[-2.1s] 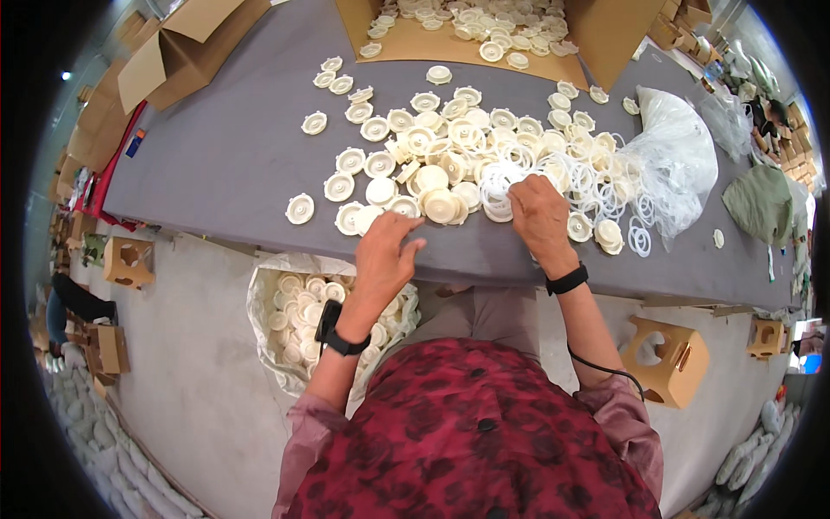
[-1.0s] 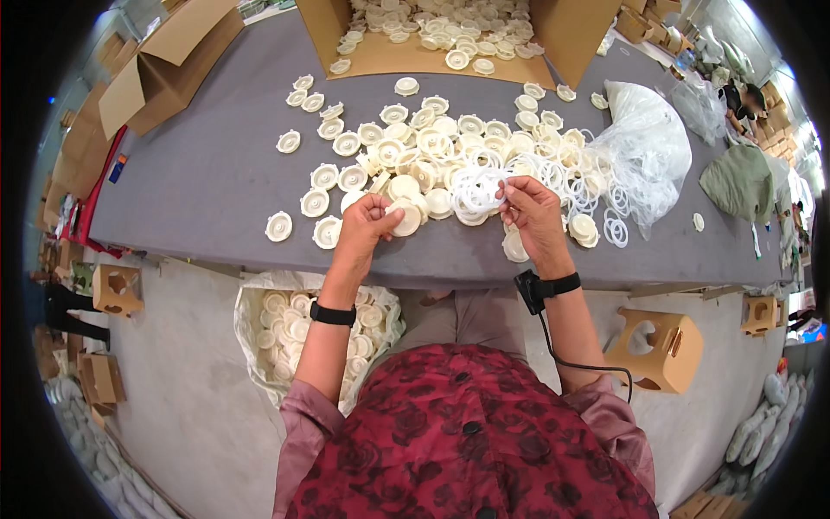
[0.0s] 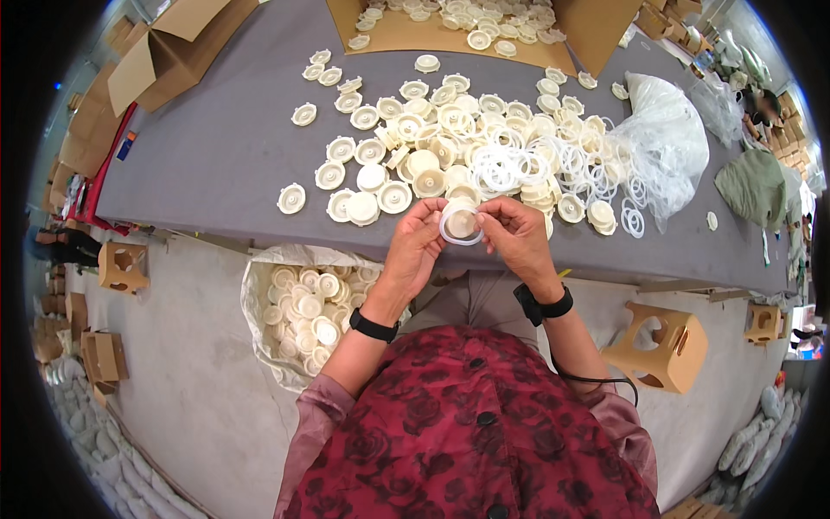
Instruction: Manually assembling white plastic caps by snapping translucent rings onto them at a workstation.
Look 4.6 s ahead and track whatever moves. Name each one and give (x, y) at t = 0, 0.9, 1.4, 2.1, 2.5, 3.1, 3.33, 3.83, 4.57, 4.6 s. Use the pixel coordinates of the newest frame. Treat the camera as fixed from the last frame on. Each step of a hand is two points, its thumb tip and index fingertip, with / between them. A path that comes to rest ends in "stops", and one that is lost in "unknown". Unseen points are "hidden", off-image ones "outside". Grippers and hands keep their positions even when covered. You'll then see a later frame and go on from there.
white plastic cap: (459, 218) (455, 230) (457, 223) (457, 227) (453, 229) (452, 249) (454, 259) (460, 246) (448, 274) (456, 275)
translucent plastic ring: (462, 227) (455, 232) (457, 226) (456, 228) (452, 230) (451, 250) (453, 260) (460, 248) (450, 274) (457, 275)
left hand: (441, 212)/(449, 203) (436, 226)/(444, 217) (441, 230)/(446, 217) (450, 242)/(449, 226) (439, 242)/(443, 223) (436, 257)/(446, 238) (438, 261)/(449, 251) (449, 247)/(450, 227) (442, 249)/(445, 237) (455, 249)/(454, 236)
right hand: (480, 216)/(476, 214) (471, 232)/(469, 222) (476, 233)/(471, 226) (462, 243)/(465, 228) (469, 242)/(468, 233) (472, 246)/(468, 240) (472, 248)/(467, 247) (481, 238)/(475, 224) (457, 242)/(445, 228) (469, 246)/(457, 234)

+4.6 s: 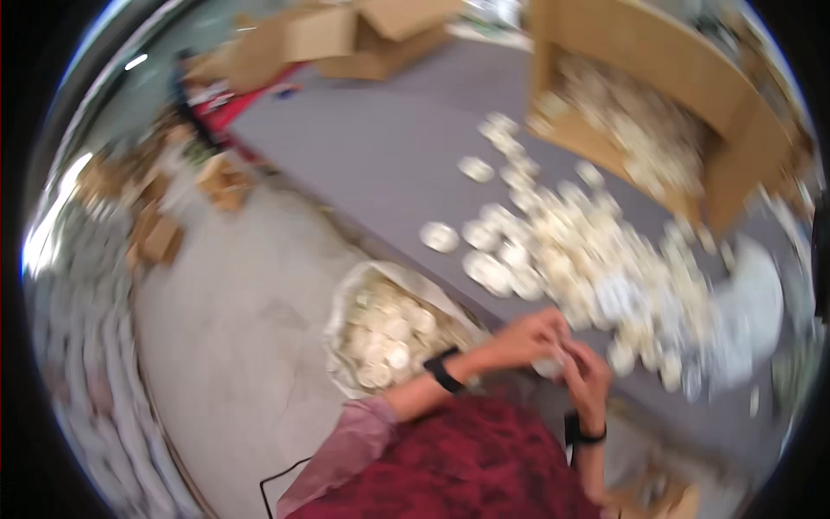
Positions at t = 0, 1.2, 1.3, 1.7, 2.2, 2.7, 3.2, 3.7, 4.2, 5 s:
white plastic cap: (547, 365) (559, 336) (550, 336) (526, 334) (527, 328) (498, 376) hidden hidden hidden hidden
translucent plastic ring: (547, 365) (559, 336) (550, 336) (526, 334) (527, 328) (498, 376) hidden hidden hidden hidden
white plastic cap: (569, 290) (569, 290) (569, 290) (569, 290) (569, 290) (569, 290) (563, 281) (544, 319) (539, 327) (550, 326)
translucent plastic ring: hidden hidden hidden hidden hidden hidden hidden hidden (623, 302) (653, 296)
left hand: (556, 343)/(561, 333) (548, 337)/(555, 332) (540, 331)/(549, 327) (521, 326)/(527, 326) (518, 325)/(523, 315) (500, 363)/(504, 360) (490, 338)/(492, 326) (529, 322)/(533, 324) (527, 337)/(531, 333) (539, 330)/(540, 324)
right hand: (568, 347)/(564, 332) (581, 330)/(578, 322) (574, 331)/(570, 323) (546, 333)/(544, 325) (545, 321)/(541, 314) (514, 358)/(517, 346) (571, 286)/(572, 280) (587, 324)/(596, 315) (633, 308)/(636, 305) (668, 291)/(665, 290)

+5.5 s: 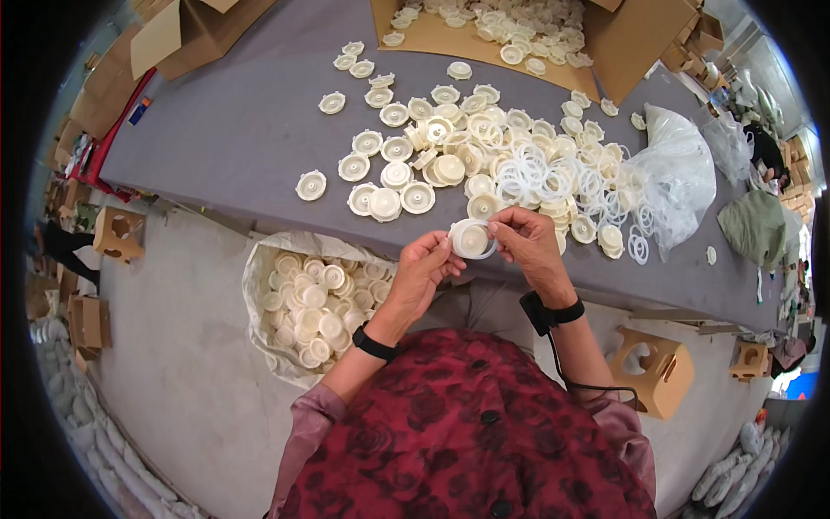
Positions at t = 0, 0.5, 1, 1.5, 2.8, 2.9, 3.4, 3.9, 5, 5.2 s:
white plastic cap: (469, 239) (470, 244) (466, 250) (461, 254) (461, 246) (459, 244) (458, 243) (458, 250) (467, 254) (463, 260)
translucent plastic ring: (475, 241) (470, 247) (466, 252) (461, 255) (461, 247) (459, 247) (458, 244) (458, 251) (467, 255) (463, 262)
left hand: (446, 239)/(456, 240) (449, 246)/(458, 245) (454, 257)/(458, 250) (447, 254)/(452, 251) (454, 258)/(455, 244) (454, 258)/(455, 243) (453, 260)/(449, 245) (445, 261)/(447, 248) (454, 257)/(458, 242) (448, 267)/(451, 248)
right hand: (492, 224)/(490, 227) (485, 235)/(486, 233) (485, 238)/(484, 239) (480, 244)/(480, 243) (479, 253)/(473, 234) (475, 255)/(470, 233) (465, 259)/(472, 226) (475, 256)/(473, 238) (486, 255)/(480, 245) (488, 260)/(484, 249)

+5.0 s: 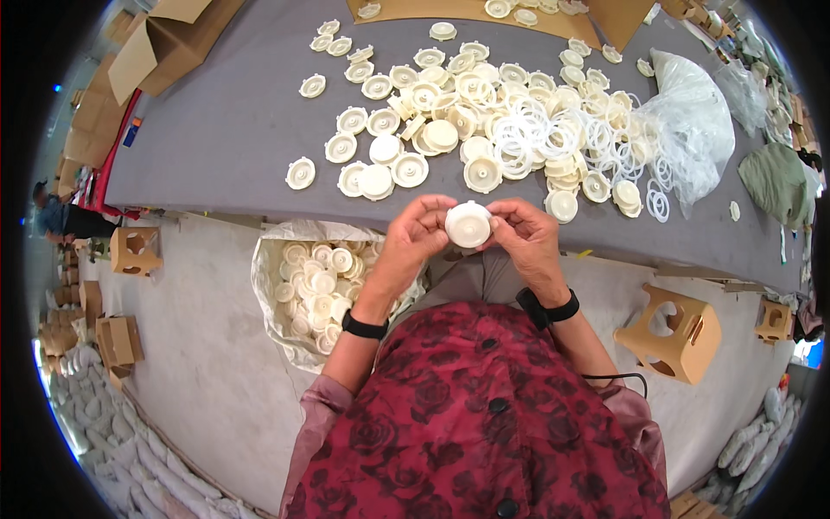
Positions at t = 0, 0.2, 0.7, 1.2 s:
white plastic cap: (468, 224) (464, 232) (456, 245) (457, 257)
translucent plastic ring: (468, 226) (464, 233) (456, 245) (457, 257)
left hand: (452, 230)/(457, 213) (449, 241)/(451, 219) (437, 243)/(444, 228) (455, 249)/(461, 235)
right hand: (489, 224)/(481, 214) (491, 229)/(486, 218) (482, 246)/(472, 229) (474, 245)/(469, 238)

